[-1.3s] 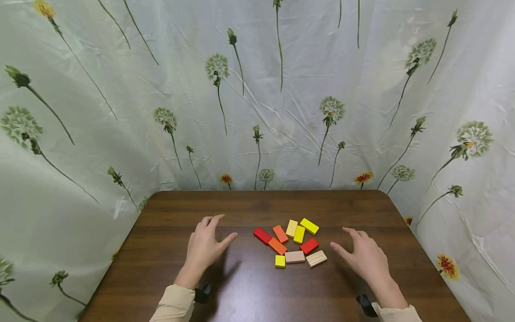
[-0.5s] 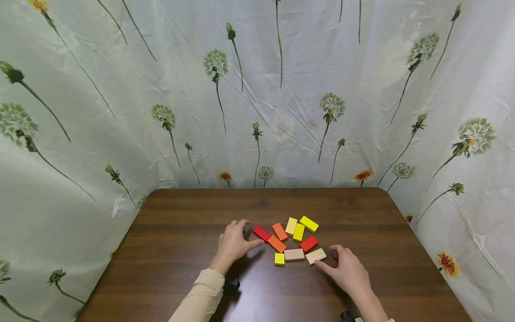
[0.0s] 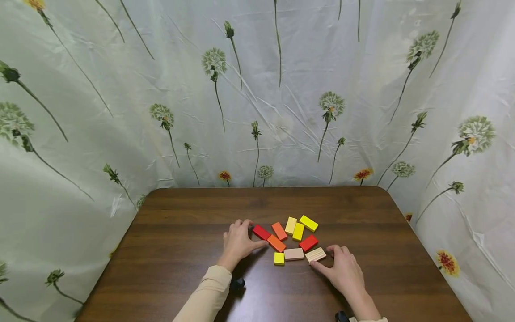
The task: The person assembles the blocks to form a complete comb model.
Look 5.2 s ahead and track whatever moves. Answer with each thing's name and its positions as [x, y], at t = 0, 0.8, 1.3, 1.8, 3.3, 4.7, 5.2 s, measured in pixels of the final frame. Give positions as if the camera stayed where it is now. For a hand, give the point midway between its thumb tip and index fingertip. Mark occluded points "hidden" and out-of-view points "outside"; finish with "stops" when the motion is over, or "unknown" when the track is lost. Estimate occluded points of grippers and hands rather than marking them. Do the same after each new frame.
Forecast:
red rectangular block: [261, 233] [261, 232] [260, 232] [236, 224] [243, 230] stops
striped natural wood block: [315, 255] [315, 255] [315, 255] [315, 255] [316, 255] [297, 251] [282, 253]
left hand: [259, 236] [261, 236] [258, 235] [233, 226] [237, 234] stops
right hand: [317, 259] [317, 260] [317, 260] [317, 261] [316, 261] [296, 257] [280, 258]

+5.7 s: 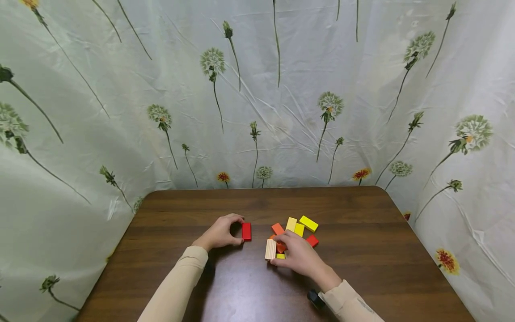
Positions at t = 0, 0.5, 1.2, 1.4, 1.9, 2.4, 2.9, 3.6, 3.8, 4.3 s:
striped natural wood block: [270, 250] [262, 249] [254, 250] [252, 251] [249, 251] stops
right hand: [269, 254] [261, 253] [252, 254] [250, 255] [248, 254] stops

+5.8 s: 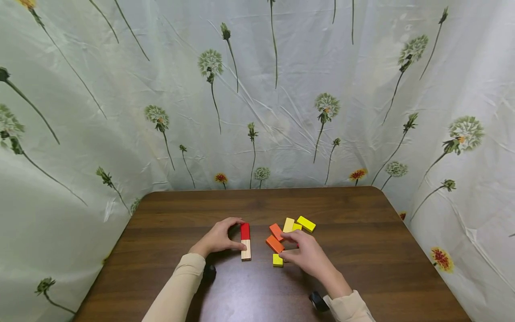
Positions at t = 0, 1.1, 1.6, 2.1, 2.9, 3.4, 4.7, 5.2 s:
right hand: [277, 247] [293, 257] stops

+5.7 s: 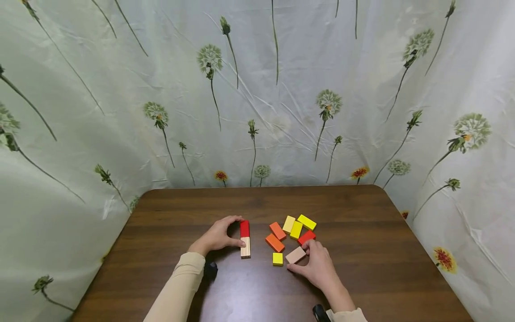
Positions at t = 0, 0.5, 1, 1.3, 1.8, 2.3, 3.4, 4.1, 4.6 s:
plain pinkish wood block: [295, 255] [297, 256] [295, 252] [281, 256] [268, 263] [255, 269] [247, 265] stops
right hand: [293, 261] [297, 263] [296, 260] [281, 264] [268, 271] [255, 276] [246, 270] stops

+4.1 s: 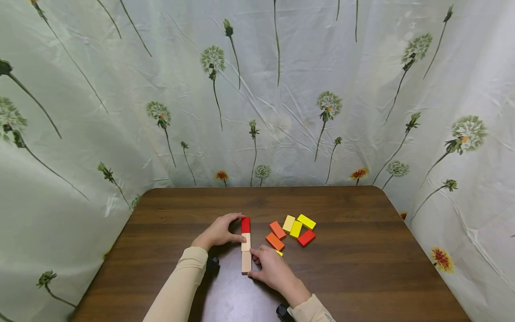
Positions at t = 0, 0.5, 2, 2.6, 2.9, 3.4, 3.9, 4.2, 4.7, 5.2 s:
small yellow cube: [279, 254] [279, 254] [279, 254] [279, 254] [279, 254] [279, 254] [276, 258] [276, 258] [275, 260] [270, 261]
right hand: [246, 266] [244, 266] [248, 266] [260, 261] [271, 260] [278, 263] [277, 264] [277, 265] [277, 265] [273, 267]

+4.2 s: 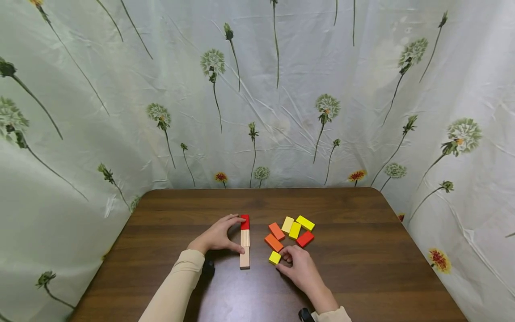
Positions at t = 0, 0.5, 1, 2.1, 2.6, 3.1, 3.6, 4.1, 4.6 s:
small yellow cube: [275, 258] [274, 260] [270, 261] [258, 265] [254, 267] [250, 268] [247, 270] stops
right hand: [276, 265] [276, 266] [272, 267] [260, 270] [256, 271] [252, 272] [248, 274] stops

